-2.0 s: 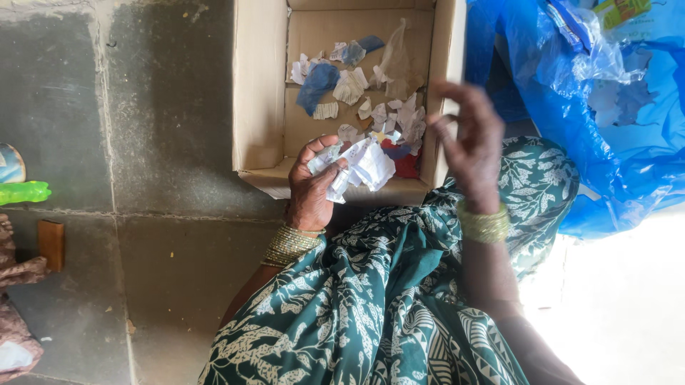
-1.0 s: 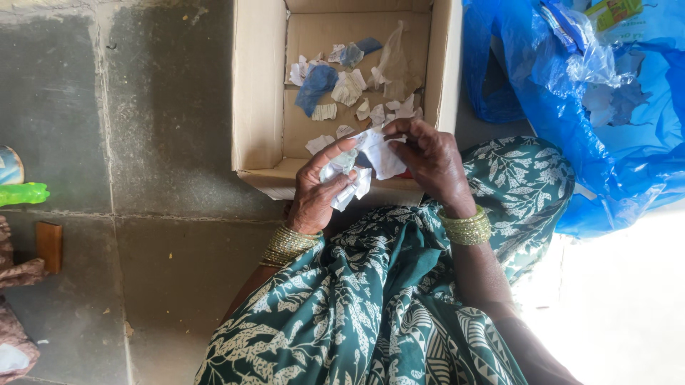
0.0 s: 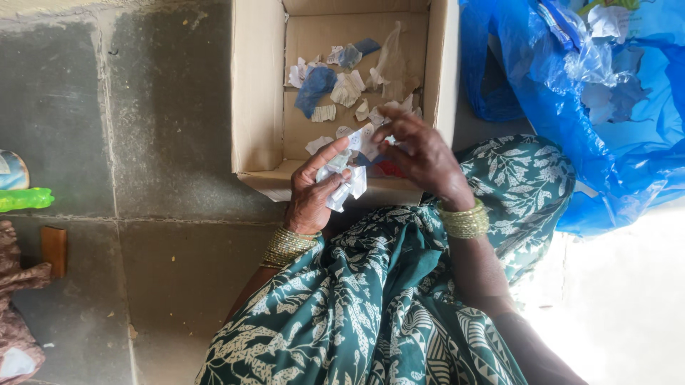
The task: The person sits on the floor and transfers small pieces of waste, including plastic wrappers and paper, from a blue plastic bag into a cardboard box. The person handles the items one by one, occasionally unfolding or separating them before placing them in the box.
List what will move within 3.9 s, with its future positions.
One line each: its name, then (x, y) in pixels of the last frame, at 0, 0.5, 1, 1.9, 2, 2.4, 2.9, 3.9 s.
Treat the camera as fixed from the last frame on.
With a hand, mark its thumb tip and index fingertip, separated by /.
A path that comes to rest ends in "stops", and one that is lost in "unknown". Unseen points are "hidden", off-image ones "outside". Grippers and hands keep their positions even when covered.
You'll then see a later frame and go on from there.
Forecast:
white paper piece with writing: (364, 140) (570, 44) (550, 56) stops
left hand: (349, 174)/(346, 140) (344, 169)/(340, 137) (344, 169)/(341, 138) (342, 164)/(339, 139) stops
right hand: (385, 145)/(381, 132) (521, 82)/(595, 61) (364, 169)/(365, 125) (383, 167)/(385, 145) (355, 189)/(348, 166) (363, 185)/(368, 175) (376, 171)/(381, 165) (383, 169)/(382, 159)

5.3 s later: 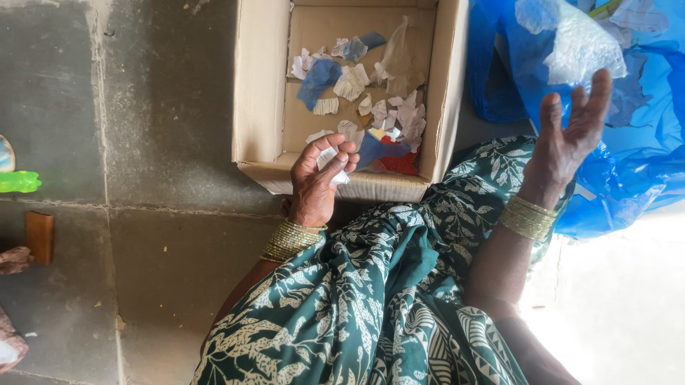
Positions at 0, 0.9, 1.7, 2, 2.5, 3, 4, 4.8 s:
bunch of white paper scraps: (333, 166) (329, 157) (330, 159) (358, 109) hidden hidden hidden hidden
silvery bubble wrap piece: (583, 48) (565, 61) (565, 61) (565, 61) (555, 43) (571, 55) hidden hidden
left hand: (344, 156)/(341, 139) (319, 145)/(331, 131) (297, 143)/(331, 121) (302, 144)/(325, 116) (331, 153)/(332, 124) (333, 154)/(333, 128) (328, 166)/(334, 143) (327, 167)/(335, 147)
right hand: (547, 95)/(610, 71) (347, 186)/(342, 177) (333, 215)/(321, 179) (369, 171)/(372, 124) (565, 66)/(570, 58) (580, 42)/(577, 81) (450, 2)/outside (365, 154)/(336, 150)

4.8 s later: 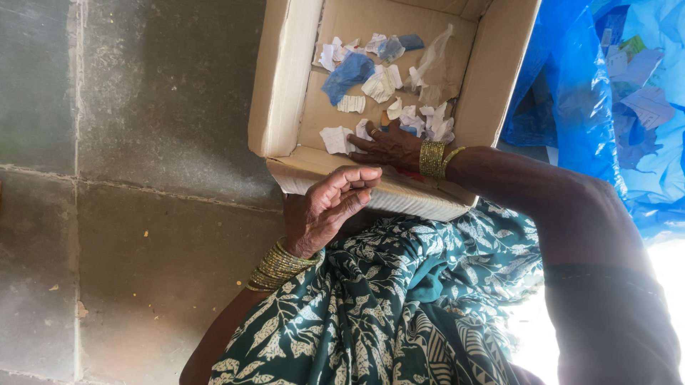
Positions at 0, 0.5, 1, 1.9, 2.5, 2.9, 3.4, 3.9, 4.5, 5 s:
red plastic wrapper: (412, 175) (393, 162) (360, 137) (354, 146) (358, 148) (357, 146) (361, 148) (359, 147) (366, 148) (359, 147)
clear plastic film: hidden hidden hidden (345, 157) (350, 156) (349, 156) (358, 154) (356, 152) (362, 150) (360, 155)
small white paper scrap: hidden hidden hidden (414, 143) (493, 158) (580, 110) hidden hidden hidden hidden
white paper strip: hidden hidden hidden (385, 175) (386, 181) (383, 182) (386, 186) (455, 167) hidden hidden
off-white paper scrap: hidden hidden hidden (359, 169) (360, 170) (359, 168) (363, 172) (362, 170) (368, 171) (384, 168)
left hand: (368, 196)/(375, 172) (362, 192)/(370, 171) (366, 184)/(353, 142) (362, 175)/(360, 158) (360, 180)/(358, 160) (358, 179)/(355, 159) (365, 179)/(362, 163) (362, 177)/(361, 162) (367, 180)/(368, 164) (367, 179)/(370, 162)
right hand: (380, 161)/(350, 153) (374, 151)/(386, 153) (371, 145)/(381, 122) (424, 176)/(417, 123) (517, 143)/(517, 119) (611, 115)/(617, 103) (426, 196)/(425, 161) (467, 171)/(479, 154) (449, 171)/(461, 151) (401, 172)/(404, 163)

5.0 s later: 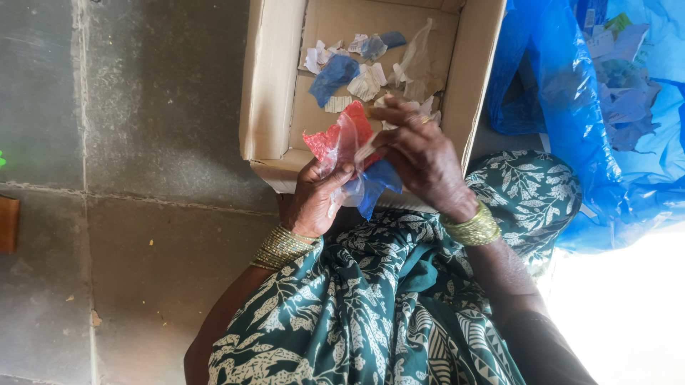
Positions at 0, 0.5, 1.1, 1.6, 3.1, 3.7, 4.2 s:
red plastic wrapper: (339, 136) (345, 139) (342, 138) (376, 99) (409, 86) stops
dark blue plastic scrap: (372, 185) (377, 182) (369, 190) (359, 175) (362, 175) (645, 51) hidden
clear plastic film: (342, 144) (343, 147) (349, 148) (402, 141) (428, 128) stops

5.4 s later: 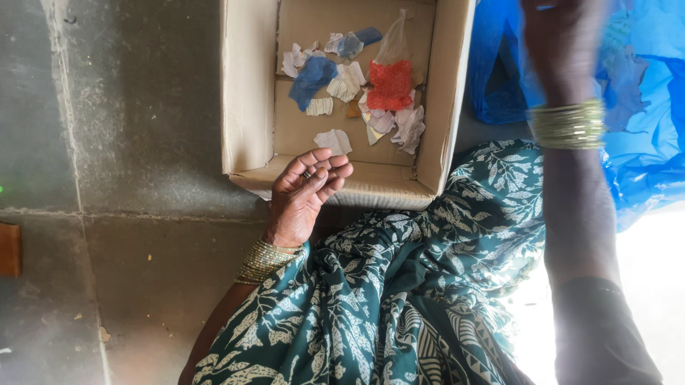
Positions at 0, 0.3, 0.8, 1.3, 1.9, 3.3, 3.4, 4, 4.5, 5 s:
light blue plastic strip: (312, 80) (312, 80) (309, 95) (323, 115) (315, 188) (323, 177) (324, 175) (322, 183) stops
crumpled white paper scrap: hidden hidden hidden (319, 79) (316, 162) (597, 4) outside (593, 32) (593, 32) hidden
thin white paper scrap: hidden hidden hidden hidden hidden (332, 172) (334, 171) (344, 153) outside (605, 36)
cream lined paper scrap: (346, 81) (346, 81) (323, 99) hidden hidden (339, 181) (340, 180) (345, 167) stops
right hand: (486, 2)/outside (351, 106)/(316, 55) (347, 86)/(323, 76) (336, 84)/(320, 70) (338, 184)/(313, 154) (589, 22)/(601, 9) (624, 16)/outside (357, 134)/(360, 132) outside (374, 175)/(357, 149)

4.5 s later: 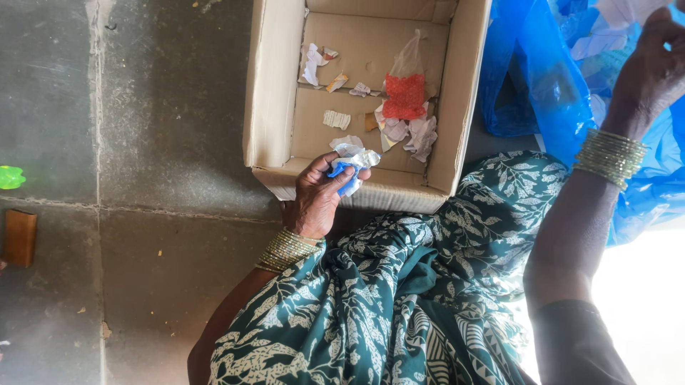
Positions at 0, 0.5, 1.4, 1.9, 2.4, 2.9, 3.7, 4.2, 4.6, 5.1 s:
light blue plastic strip: (342, 176) (345, 177) (353, 170) (346, 177) (351, 168) (350, 168) (343, 161) (346, 153) (354, 151) (469, 58)
thin white paper scrap: (626, 11) (614, 41) hidden hidden hidden hidden hidden hidden hidden hidden
cream lined paper scrap: (365, 158) (367, 160) (638, 20) (588, 55) stops
small translucent wrapper scrap: hidden hidden (356, 158) (358, 159) (442, 92) hidden hidden hidden hidden hidden
folded white paper scrap: hidden hidden (353, 189) (357, 191) (350, 188) (356, 181) hidden hidden hidden (363, 171)
left hand: (350, 170)/(352, 154) (352, 170)/(354, 154) (353, 171)/(357, 157) (354, 171)/(357, 161) (349, 170)/(352, 157) (342, 161)/(354, 155) (342, 169)/(354, 160) (363, 184)/(361, 163) (360, 182)/(363, 169) (362, 184)/(366, 172)
right hand: (654, 16)/(655, 12) (393, 168)/(380, 141) (642, 28)/(649, 17) (369, 159)/(370, 144) (463, 98)/(464, 94) (496, 90)/(516, 67) (356, 150)/(355, 146) (362, 145)/(359, 141) (373, 139)/(373, 134) (518, 70)/(515, 72)

